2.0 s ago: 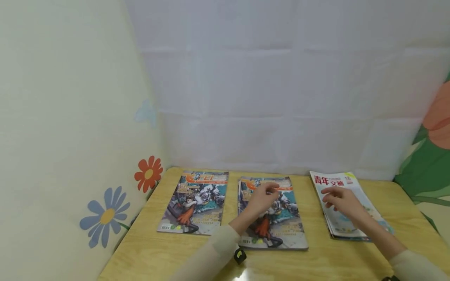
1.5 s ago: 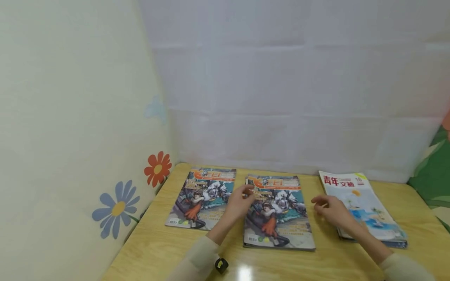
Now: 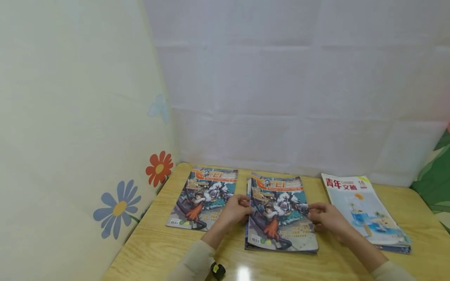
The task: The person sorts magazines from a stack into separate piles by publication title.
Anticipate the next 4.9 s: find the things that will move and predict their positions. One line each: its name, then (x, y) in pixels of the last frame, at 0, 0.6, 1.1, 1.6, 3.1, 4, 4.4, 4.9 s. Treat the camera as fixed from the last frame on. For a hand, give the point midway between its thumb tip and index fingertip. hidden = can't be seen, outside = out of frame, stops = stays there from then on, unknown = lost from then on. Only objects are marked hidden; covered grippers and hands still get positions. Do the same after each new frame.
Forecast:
FEI magazine with fantasy cover: (281, 210) (274, 210) (252, 206) (223, 199) (205, 198) stops
left hand: (237, 203) (230, 201) (211, 197) (187, 189) (165, 184) (208, 191) (223, 201) (234, 206)
right hand: (292, 209) (286, 206) (264, 201) (237, 195) (222, 198) (255, 197) (273, 203) (281, 205)

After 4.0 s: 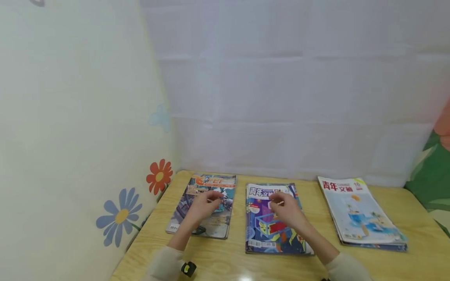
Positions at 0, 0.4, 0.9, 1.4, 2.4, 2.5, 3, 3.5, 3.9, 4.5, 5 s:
purple Youth Digest magazine: (274, 217) (274, 217) (274, 217) (277, 212) (280, 212) (280, 212) (280, 213) (285, 212) (294, 202) (303, 186) (329, 192)
left hand: (208, 197) (223, 205) (233, 210) (235, 211) (238, 209) (238, 208) (239, 206) (241, 202) (249, 190) (262, 169) (284, 180)
right hand: (254, 201) (272, 207) (280, 208) (282, 213) (284, 212) (283, 211) (283, 210) (287, 202) (297, 195) (305, 192) (337, 194)

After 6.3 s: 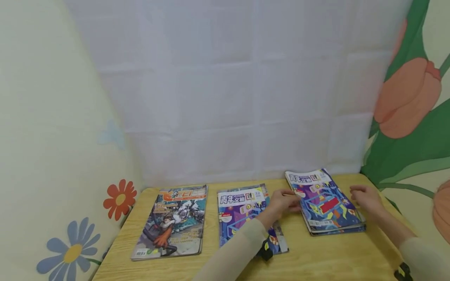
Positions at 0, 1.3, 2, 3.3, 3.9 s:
purple Youth Digest magazine: (247, 219) (247, 219) (247, 222) (251, 216) (259, 209)
left hand: (282, 194) (223, 206) (207, 210) (217, 208) (232, 200)
right hand: (334, 187) (263, 205) (256, 218) (257, 215) (258, 213)

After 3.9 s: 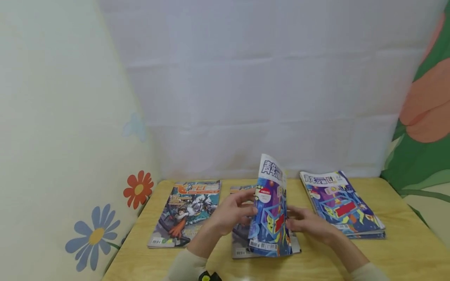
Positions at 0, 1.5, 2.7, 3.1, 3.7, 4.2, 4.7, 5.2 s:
purple Youth Digest magazine: (271, 208) (332, 196) (339, 201) stops
FEI magazine with fantasy cover: (257, 220) (257, 220) (257, 220) (257, 220) (257, 220) (257, 220) (262, 215) (264, 214)
left hand: (244, 197) (293, 193) (294, 195) (277, 190) (245, 197) (228, 206) (222, 203) (226, 208)
right hand: (270, 212) (347, 205) (352, 199) (324, 197) (285, 208) (273, 220) (274, 216) (275, 216)

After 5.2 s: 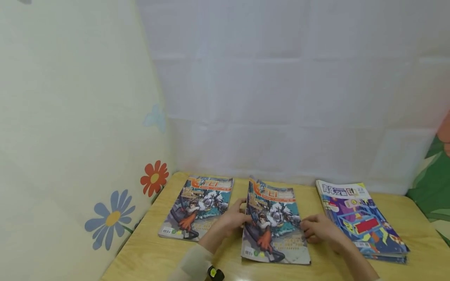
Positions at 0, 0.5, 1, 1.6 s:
FEI magazine with fantasy cover: (274, 220) (280, 212) (270, 203) (240, 201)
left hand: (236, 207) (242, 199) (227, 191) (198, 192)
right hand: (285, 222) (287, 210) (282, 210) (253, 212)

